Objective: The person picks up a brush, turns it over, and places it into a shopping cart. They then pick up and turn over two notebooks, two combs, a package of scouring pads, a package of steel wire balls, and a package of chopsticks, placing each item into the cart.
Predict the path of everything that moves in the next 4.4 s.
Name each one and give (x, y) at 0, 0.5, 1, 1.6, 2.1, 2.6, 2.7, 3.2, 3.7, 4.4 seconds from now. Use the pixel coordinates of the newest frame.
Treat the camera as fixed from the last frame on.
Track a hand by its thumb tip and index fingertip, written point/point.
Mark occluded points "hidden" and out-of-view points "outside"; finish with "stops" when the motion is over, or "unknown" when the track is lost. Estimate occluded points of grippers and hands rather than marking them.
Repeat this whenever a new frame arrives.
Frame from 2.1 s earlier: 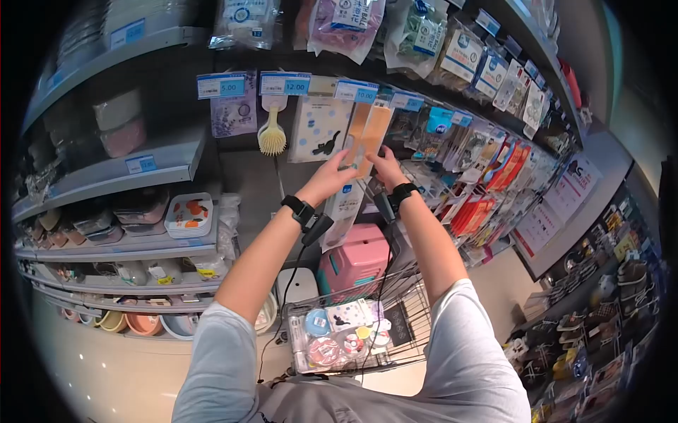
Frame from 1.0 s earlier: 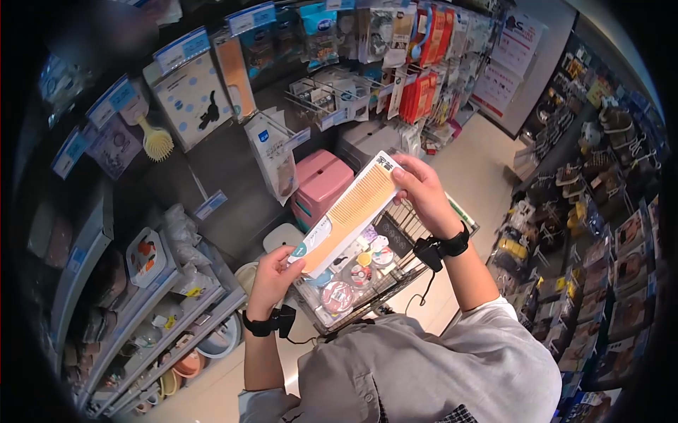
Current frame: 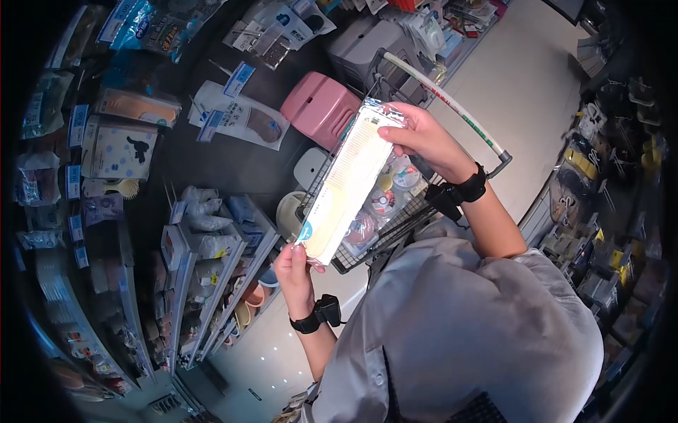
packaged orange comb: (345, 182) (346, 180) (334, 195) (331, 206) (333, 210) (335, 214) (334, 214) (333, 220) (330, 228) (337, 234)
left hand: (298, 245)/(313, 245) (328, 245)/(326, 244) (310, 255)/(317, 253) (321, 257)/(311, 240) (332, 270)/(323, 258) (336, 275)/(326, 260) (337, 276)/(326, 262) (325, 281)/(310, 260) (300, 282)/(319, 270) (306, 247)/(307, 248)
right hand: (383, 130)/(374, 120) (363, 151)/(360, 113) (353, 148)/(349, 135) (344, 163)/(330, 142) (348, 168)/(338, 164) (350, 164)/(347, 171) (349, 167)/(344, 179) (355, 159)/(345, 164) (348, 187)/(347, 186) (369, 227)/(375, 229)

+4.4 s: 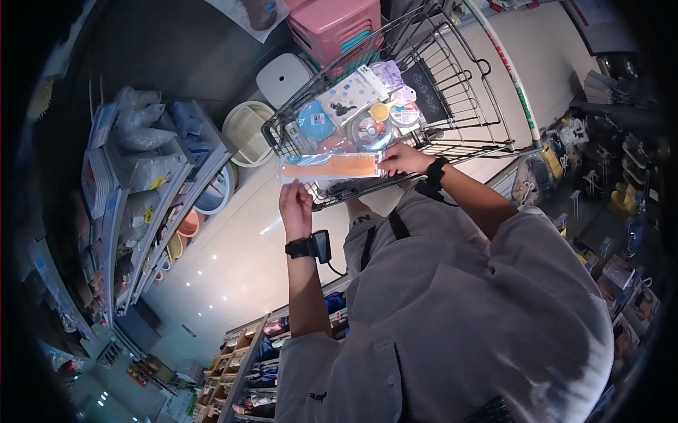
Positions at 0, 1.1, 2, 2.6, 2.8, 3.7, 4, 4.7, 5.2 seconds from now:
packaged orange comb: (332, 166) (326, 128) stops
packaged orange comb: hidden hidden hidden hidden hidden hidden hidden (223, 211) (394, 172)
packaged beige comb: hidden hidden hidden hidden hidden hidden (25, 197) (194, 196) (305, 160)
left hand: (295, 181)/(296, 183) (292, 168)/(295, 165) unknown
right hand: (380, 167)/(385, 170) (342, 159)/(352, 155) unknown

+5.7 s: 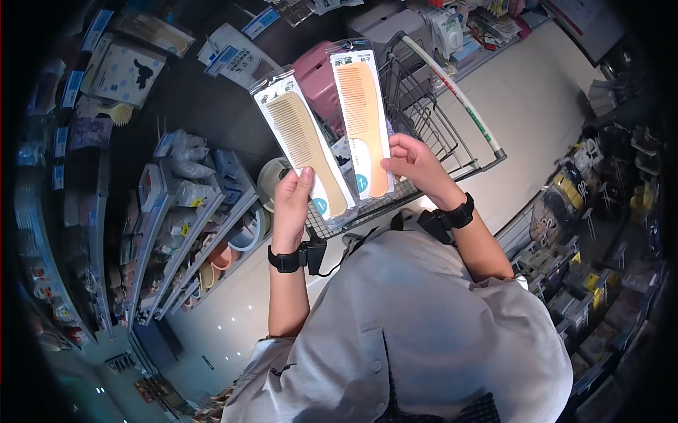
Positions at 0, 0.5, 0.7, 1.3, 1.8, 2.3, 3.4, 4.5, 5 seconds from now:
packaged orange comb: (362, 124) (332, 168) (320, 174) (266, 188) (283, 195) (316, 178) (256, 196) (287, 160) (286, 162)
packaged beige comb: (304, 146) (300, 193) (290, 200) (245, 202) (260, 194) (262, 187) (197, 253) (199, 240) (205, 239)
left hand: (305, 169)/(319, 167) (303, 207)/(316, 202) (293, 214)/(308, 209) (247, 220)/(258, 215) (261, 205)/(273, 201) (259, 200)/(266, 184) (202, 277)/(203, 248) (202, 260)/(202, 228) (209, 260)/(208, 230)
right hand: (382, 163)/(378, 154) (366, 192)/(353, 182) (353, 196)/(338, 186) (287, 218)/(276, 205) (302, 226)/(293, 209) (326, 214)/(322, 190) (267, 210)/(256, 206) (310, 206)/(292, 169) (308, 179)/(285, 170)

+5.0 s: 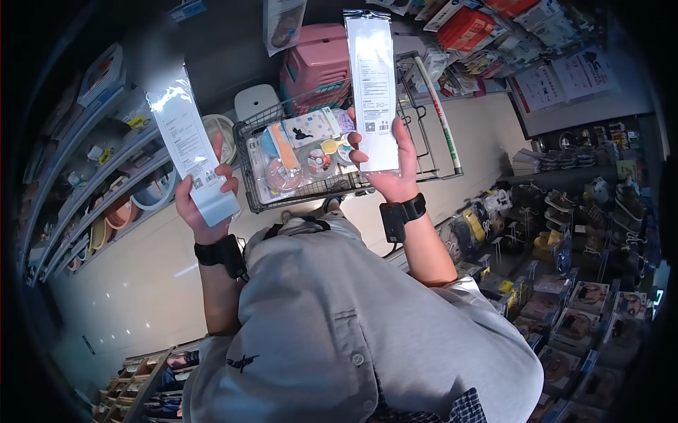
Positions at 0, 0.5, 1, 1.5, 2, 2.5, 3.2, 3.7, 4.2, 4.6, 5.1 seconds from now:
packaged orange comb: (373, 94) (371, 107) (369, 114) (368, 115) (334, 123) (234, 147) (288, 154) stops
packaged beige comb: (191, 145) (215, 134) (207, 154) (203, 154) (242, 141) (226, 151) hidden hidden hidden hidden hidden
left hand: (187, 177)/(195, 136) (218, 158)/(215, 135) (199, 161)/(230, 130) (184, 166)/(216, 137) (235, 149)/(255, 136) (240, 149)/(247, 139) (283, 167)/(282, 164) (273, 159)/(275, 161) (199, 144)/(207, 139) outside unknown
right hand: (403, 117)/(367, 101) (375, 134)/(359, 119) (395, 135)/(358, 128) (396, 131)/(359, 127) (343, 141)/(329, 140) (267, 173)/(278, 165) (295, 173)/(295, 173) (308, 169)/(311, 167) (403, 128)/(394, 127) outside outside

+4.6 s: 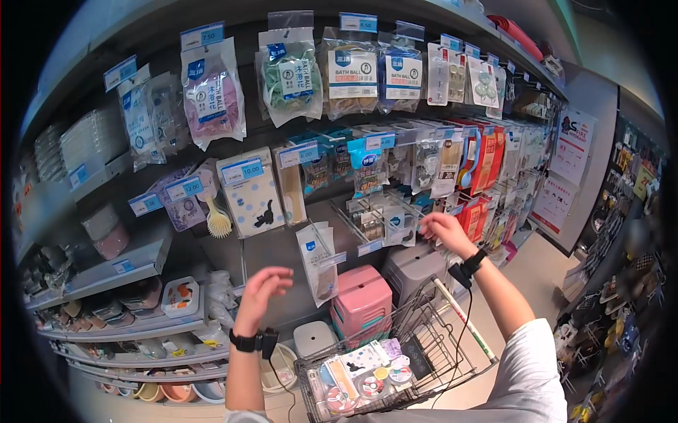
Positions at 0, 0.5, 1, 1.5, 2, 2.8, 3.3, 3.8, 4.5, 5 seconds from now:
blue pack of steel scourers: (315, 166) (315, 166) (316, 163) (326, 165) (338, 175) (451, 328) (490, 314) (512, 315) (477, 320) (469, 326)
left hand: (275, 276)/(283, 269) (315, 173)/(302, 166) (324, 167)/(310, 173) (320, 166)/(311, 169) (326, 175)/(326, 172) (442, 361)/(437, 342) (479, 341)/(476, 326) (496, 350)/(497, 327) (468, 340)/(455, 341) (466, 351)/(457, 348)
right hand: (431, 225)/(422, 224) (374, 186)/(381, 168) (370, 211)/(367, 209) (354, 214)/(348, 204) (367, 244)/(361, 233) (465, 321)/(461, 304) (501, 311)/(499, 283) (510, 297)/(505, 308) (501, 288)/(479, 291) (480, 320)/(465, 316)

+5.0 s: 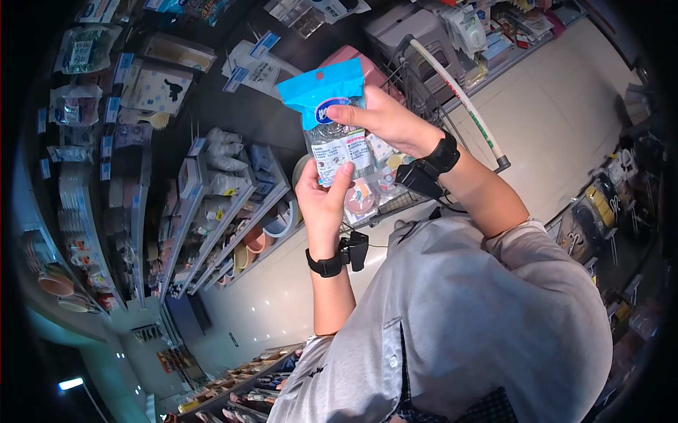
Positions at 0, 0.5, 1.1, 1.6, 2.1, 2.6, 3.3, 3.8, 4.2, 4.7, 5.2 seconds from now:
blue pack of steel scourers: (332, 122) (287, 157) (229, 176) (307, 159) (382, 172) (376, 168) (379, 174) (379, 174) (379, 174) hidden hidden
blue pack of steel wire balls: outside outside outside outside outside outside outside outside (179, 29) (277, 167) (232, 192)
left hand: (348, 163)/(342, 154) (304, 191)/(296, 179) (233, 203)/(237, 193) (298, 168)/(309, 172) (360, 179)/(368, 183) (341, 178)/(346, 181) (176, 98)/(183, 88) (202, 3)/(205, 3) (201, 52)/(204, 41) (296, 188)/(300, 175) (263, 210)/(265, 199)
right hand: (331, 114)/(318, 107) (281, 143)/(272, 139) (240, 167)/(243, 161) (317, 143)/(317, 129) (393, 170)/(394, 172) (385, 168)/(394, 174) (218, 15)/(216, 6) (213, 4)/outside (178, 31)/(182, 22) (284, 164)/(289, 154) (231, 196)/(236, 180)

